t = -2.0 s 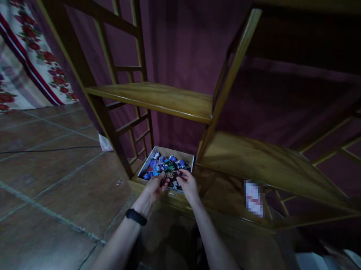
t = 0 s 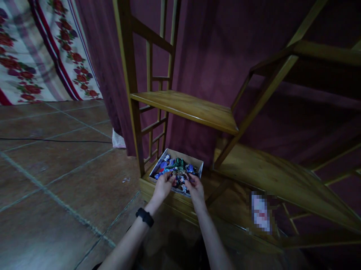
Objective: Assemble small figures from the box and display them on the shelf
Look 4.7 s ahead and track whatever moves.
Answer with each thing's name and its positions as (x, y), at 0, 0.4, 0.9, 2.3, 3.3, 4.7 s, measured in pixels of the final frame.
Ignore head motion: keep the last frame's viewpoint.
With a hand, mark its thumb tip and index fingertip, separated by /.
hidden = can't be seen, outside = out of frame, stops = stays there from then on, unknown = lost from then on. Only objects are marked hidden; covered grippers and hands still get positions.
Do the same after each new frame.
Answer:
green and brown figure: (180, 170) (180, 175) (182, 176) (188, 172) (189, 174) (185, 170)
right hand: (186, 181)/(188, 175) (189, 180)/(188, 178) (190, 179)/(189, 177) (190, 180)/(191, 177) (199, 175)/(193, 172) (197, 180)/(194, 173)

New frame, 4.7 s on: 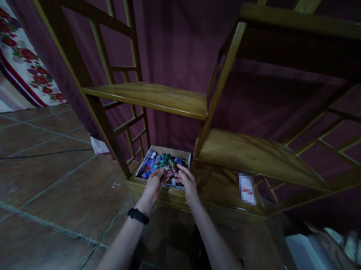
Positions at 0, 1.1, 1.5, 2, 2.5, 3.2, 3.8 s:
green and brown figure: (168, 164) (174, 162) (179, 165) (178, 165) (176, 167) (167, 167) (170, 184)
left hand: (166, 170)/(167, 170) (172, 172)/(168, 170) (177, 176)/(172, 172) (180, 188)/(184, 179) (172, 187)/(177, 183) (168, 177)/(166, 174) (168, 200)/(161, 195)
right hand: (181, 172)/(178, 166) (180, 171)/(182, 165) (184, 170)/(184, 168) (180, 175)/(178, 174) (178, 176)/(177, 175) (176, 178)/(177, 169) (180, 200)/(180, 190)

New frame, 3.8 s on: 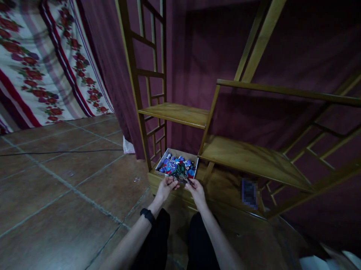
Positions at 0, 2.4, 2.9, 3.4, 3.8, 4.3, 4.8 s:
green and brown figure: (180, 173) (183, 188) (186, 188) (179, 186) (178, 189) (180, 191) (182, 193)
left hand: (179, 182)/(174, 180) (181, 197)/(176, 194) (180, 198)/(179, 192) (175, 194)/(176, 192) (176, 192)/(175, 199) (178, 194)/(176, 199) (182, 196)/(178, 203)

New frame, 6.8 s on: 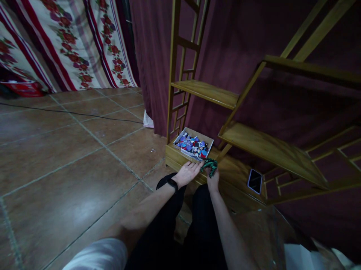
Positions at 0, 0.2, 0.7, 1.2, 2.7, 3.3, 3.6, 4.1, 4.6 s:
green and brown figure: (209, 166) (210, 166) (203, 160) (198, 153) (227, 150) (241, 140) (249, 138) (247, 136) (242, 141)
left hand: (197, 171)/(204, 163) (196, 170)/(205, 162) (195, 165)/(197, 163) (195, 161)/(194, 158) (227, 163)/(224, 160) (234, 151)/(229, 142) (241, 151)/(241, 142) (234, 148)/(240, 139) (226, 152)/(235, 148)
right hand: (207, 168)/(208, 164) (207, 167)/(209, 164) (206, 166)/(208, 164) (204, 168)/(204, 162) (238, 166)/(236, 154) (246, 160)/(248, 148) (248, 150)/(245, 143) (239, 142)/(235, 137) unknown

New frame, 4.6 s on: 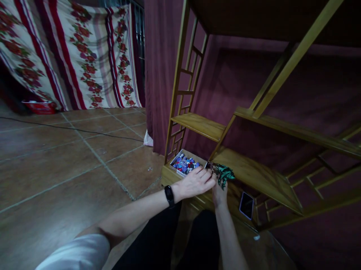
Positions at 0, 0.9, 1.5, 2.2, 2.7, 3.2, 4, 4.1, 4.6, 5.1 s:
green and brown figure: (222, 173) (220, 161) (234, 157) (243, 167) (240, 173) (220, 166) (208, 162) (209, 162) (212, 163) (212, 164)
left hand: (209, 181)/(216, 177) (216, 169)/(214, 165) (229, 170)/(223, 163) (237, 180)/(228, 171) (229, 184)/(232, 175) (211, 172)/(212, 170) (208, 171)/(207, 167) (209, 173)/(208, 170) (211, 174)/(215, 173) (213, 178)/(214, 176)

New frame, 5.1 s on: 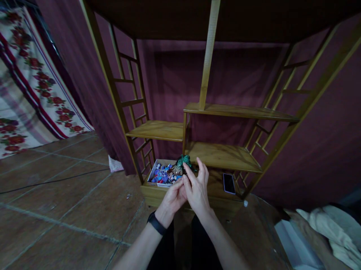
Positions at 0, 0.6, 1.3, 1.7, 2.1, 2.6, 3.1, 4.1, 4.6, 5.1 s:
green and brown figure: (181, 167) (184, 171) (184, 170) (180, 173) (179, 173) (180, 172) (178, 175) (177, 176) (176, 172) (174, 173)
left hand: (186, 179)/(186, 177) (188, 183)/(185, 186) (185, 182)/(183, 184) (184, 184)/(182, 187) (183, 184)/(183, 186) (181, 183)/(180, 186) (182, 186)/(182, 188) (181, 186)/(182, 186) (180, 182)/(181, 182) (177, 183)/(177, 180)
right hand: (188, 177)/(185, 164) (191, 172)/(188, 159) (190, 182)/(186, 170) (191, 170)/(186, 159) (188, 175)/(184, 163) (187, 182)/(181, 170) (190, 174)/(184, 163) (189, 176)/(185, 164) (188, 183)/(183, 172) (191, 173)/(186, 166)

